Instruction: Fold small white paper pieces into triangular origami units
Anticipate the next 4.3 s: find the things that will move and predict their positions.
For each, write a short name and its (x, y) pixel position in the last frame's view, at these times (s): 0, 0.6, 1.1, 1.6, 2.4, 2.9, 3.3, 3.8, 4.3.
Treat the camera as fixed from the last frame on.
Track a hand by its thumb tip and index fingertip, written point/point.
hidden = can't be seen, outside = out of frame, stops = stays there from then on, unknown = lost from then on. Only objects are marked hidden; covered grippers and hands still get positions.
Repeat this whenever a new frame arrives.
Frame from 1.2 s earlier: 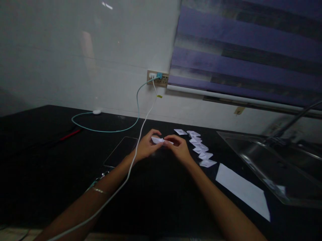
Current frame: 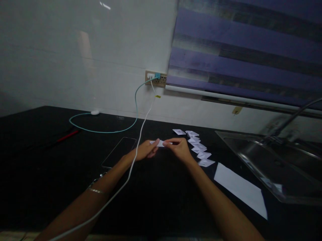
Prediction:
white folded paper boat: (160, 143) (160, 143) (160, 147) (159, 150) (177, 139) (181, 139) stops
small white paper sheet: (241, 187) (241, 187) (241, 187) (241, 187) (241, 187) (241, 187) (241, 187) (240, 185) (245, 198)
left hand: (160, 139)/(155, 153) (159, 141)/(158, 150) (161, 146)/(159, 151) stops
right hand: (165, 143)/(164, 143) (164, 146)/(161, 144) (164, 147)/(162, 145) (163, 150)/(159, 151) (181, 137)/(181, 137) (184, 136)/(185, 131) (233, 191)/(226, 177) (248, 195)/(233, 182) (245, 197)/(250, 202)

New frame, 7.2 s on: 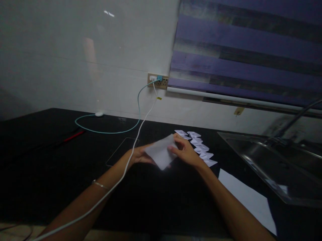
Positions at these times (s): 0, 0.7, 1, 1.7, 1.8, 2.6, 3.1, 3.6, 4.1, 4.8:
small white paper sheet: (162, 151) (163, 144) (163, 144) (163, 147) (164, 147) (164, 148) (164, 147) (164, 147) (166, 144) (169, 141)
left hand: (160, 144)/(170, 147) (166, 141)/(169, 141) (166, 143)/(168, 142) (169, 147)/(166, 150) (169, 148)/(166, 151) (169, 147)/(166, 150) (168, 148)/(167, 150) (166, 146)/(165, 146) (163, 141)/(161, 151) (165, 148)/(156, 159)
right hand: (169, 147)/(167, 145) (173, 140)/(169, 146) (169, 143)/(168, 149) (169, 144)/(167, 149) (168, 144)/(167, 149) (168, 144)/(167, 148) (169, 145)/(167, 148) (168, 145)/(166, 148) (170, 144)/(168, 150) (173, 142)/(172, 148)

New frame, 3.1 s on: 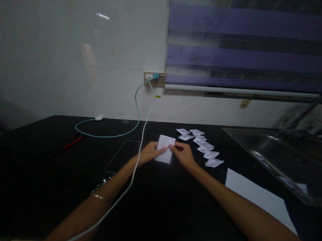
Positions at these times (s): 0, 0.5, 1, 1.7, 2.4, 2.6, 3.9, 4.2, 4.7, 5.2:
small white paper sheet: (165, 149) (165, 149) (167, 145) (170, 142) (164, 150) (164, 151) (165, 149) (166, 150) (166, 149) (169, 162)
left hand: (169, 149)/(168, 151) (166, 148)/(166, 148) (164, 142)/(162, 152) (166, 150)/(158, 162) (161, 139)/(158, 153) (160, 137)/(157, 150) (165, 143)/(162, 151) (166, 145)/(163, 150) (165, 145)/(159, 159) (169, 157)/(160, 165)
right hand: (170, 146)/(168, 149) (169, 146)/(167, 149) (171, 145)/(170, 151) (174, 142)/(174, 149) (168, 149)/(172, 158) (168, 150)/(171, 158) (171, 145)/(167, 142) (168, 151)/(167, 146) (168, 152)/(168, 145) (166, 153)/(166, 154)

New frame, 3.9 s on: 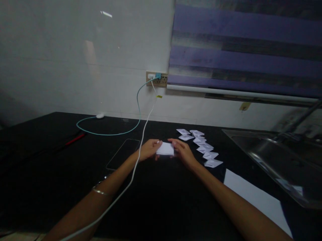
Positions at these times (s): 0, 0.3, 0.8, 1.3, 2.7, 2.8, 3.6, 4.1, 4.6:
small white paper sheet: (166, 149) (166, 149) (167, 148) (169, 162) (167, 152) (167, 152) (167, 148) (168, 144) (171, 149)
left hand: (166, 142)/(162, 150) (167, 144)/(163, 150) (166, 145)/(159, 158) (170, 156)/(160, 164) (165, 146)/(162, 156) (165, 147)/(163, 156) (167, 144)/(165, 151) (166, 147)/(168, 149) (169, 150)/(167, 154)
right hand: (172, 144)/(168, 142) (168, 151)/(167, 146) (169, 152)/(168, 144) (166, 153)/(166, 153) (172, 150)/(170, 150) (173, 151)/(171, 151) (167, 157)/(166, 151) (172, 150)/(169, 150) (176, 146)/(173, 146)

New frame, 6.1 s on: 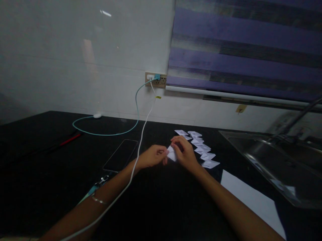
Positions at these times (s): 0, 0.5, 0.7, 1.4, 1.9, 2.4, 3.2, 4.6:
small white paper sheet: (172, 153) (173, 150) (171, 145) (170, 145) (168, 143) (163, 145) (169, 151) (165, 152)
left hand: (172, 152)/(168, 162) (171, 150)/(167, 160) (169, 147)/(166, 158) (167, 145)/(164, 156) (163, 142)/(168, 147) (160, 143)/(162, 142) (166, 146)/(167, 148) (164, 144)/(165, 147)
right hand: (174, 144)/(172, 144) (173, 143)/(176, 135) (172, 143)/(175, 136) (174, 144)/(174, 146) (174, 144)/(171, 148) (175, 148)/(168, 143) (172, 145)/(170, 144) (169, 155)/(161, 151)

